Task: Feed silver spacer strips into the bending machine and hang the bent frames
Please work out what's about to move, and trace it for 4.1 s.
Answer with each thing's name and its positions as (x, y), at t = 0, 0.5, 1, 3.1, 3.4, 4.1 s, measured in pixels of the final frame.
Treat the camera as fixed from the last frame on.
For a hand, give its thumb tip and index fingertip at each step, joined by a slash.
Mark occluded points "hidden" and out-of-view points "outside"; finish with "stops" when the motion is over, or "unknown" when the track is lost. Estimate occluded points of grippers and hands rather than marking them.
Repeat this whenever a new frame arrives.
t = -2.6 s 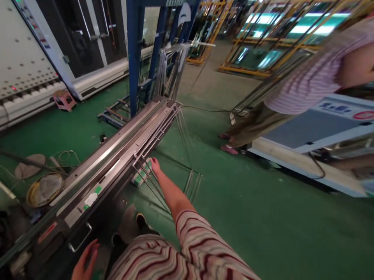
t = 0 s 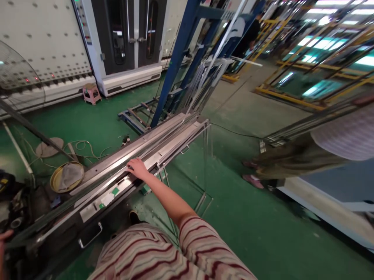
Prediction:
silver rectangular spacer frame: (131, 162) (125, 167) (107, 181) (86, 183) (50, 205) outside
right hand: (126, 171)/(128, 168) (150, 149)/(153, 144) (139, 158)/(146, 158) (81, 192)/(80, 196) (44, 219)/(46, 223) outside

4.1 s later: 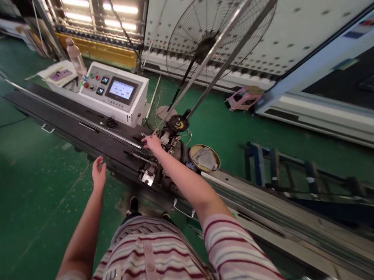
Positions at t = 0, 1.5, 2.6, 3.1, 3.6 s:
silver rectangular spacer frame: (153, 134) (320, 230) (194, 164) (222, 164) hidden
left hand: (106, 163)/(101, 157) (264, 180)/(262, 160) (124, 122)/(119, 107) (113, 144)/(99, 136) (105, 159)/(99, 153)
right hand: (146, 139)/(142, 141) outside (262, 194)/(281, 199) (211, 163)/(204, 165) unknown

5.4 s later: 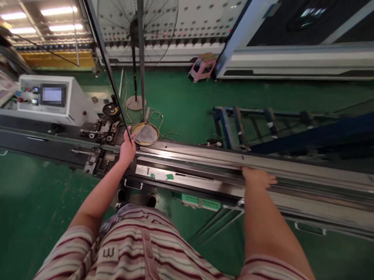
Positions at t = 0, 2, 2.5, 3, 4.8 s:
silver rectangular spacer frame: (187, 161) (167, 145) (125, 137) (90, 131) (169, 162)
left hand: (134, 141)/(129, 128) (79, 169)/(75, 164) (55, 178)/(56, 174) (52, 160)/(48, 155) (121, 139)/(112, 126)
right hand: (241, 166)/(254, 171) (157, 148)/(154, 150) unknown

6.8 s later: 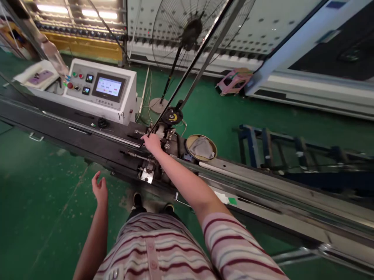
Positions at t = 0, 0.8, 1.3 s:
silver rectangular spacer frame: (152, 131) (168, 242) outside
left hand: (104, 178)/(99, 173) (135, 271)/(126, 248) outside
right hand: (143, 136)/(140, 138) (211, 245)/(201, 243) outside/(182, 266)

